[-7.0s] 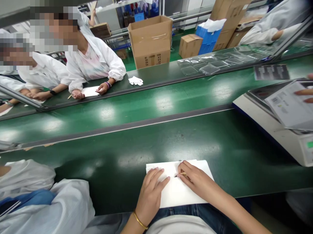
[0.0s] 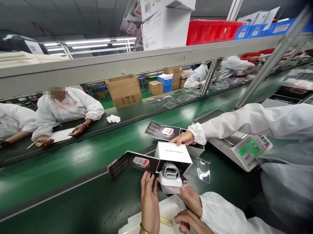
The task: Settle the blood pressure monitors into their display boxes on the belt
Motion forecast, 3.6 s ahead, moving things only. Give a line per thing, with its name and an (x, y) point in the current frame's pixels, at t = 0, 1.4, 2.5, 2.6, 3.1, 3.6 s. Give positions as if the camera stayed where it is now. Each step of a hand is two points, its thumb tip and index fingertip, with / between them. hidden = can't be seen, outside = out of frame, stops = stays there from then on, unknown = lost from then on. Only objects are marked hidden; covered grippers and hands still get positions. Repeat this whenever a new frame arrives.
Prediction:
white and orange wrist blood pressure monitor: (170, 177) (170, 177) (173, 161) (172, 161) (163, 154) (161, 151)
black and white flip-lid display box: (160, 164) (153, 152) (153, 152) (153, 152) (153, 152) (154, 154)
left hand: (147, 177)/(146, 171) (142, 184)/(143, 180) (165, 154)/(165, 157) (164, 149)/(165, 155) (157, 139)/(162, 150) (160, 163)/(156, 146)
right hand: (177, 209)/(169, 207) (177, 206)/(172, 202) (199, 190)/(192, 180) (192, 181)/(185, 170) (169, 157)/(162, 144) (164, 156)/(161, 145)

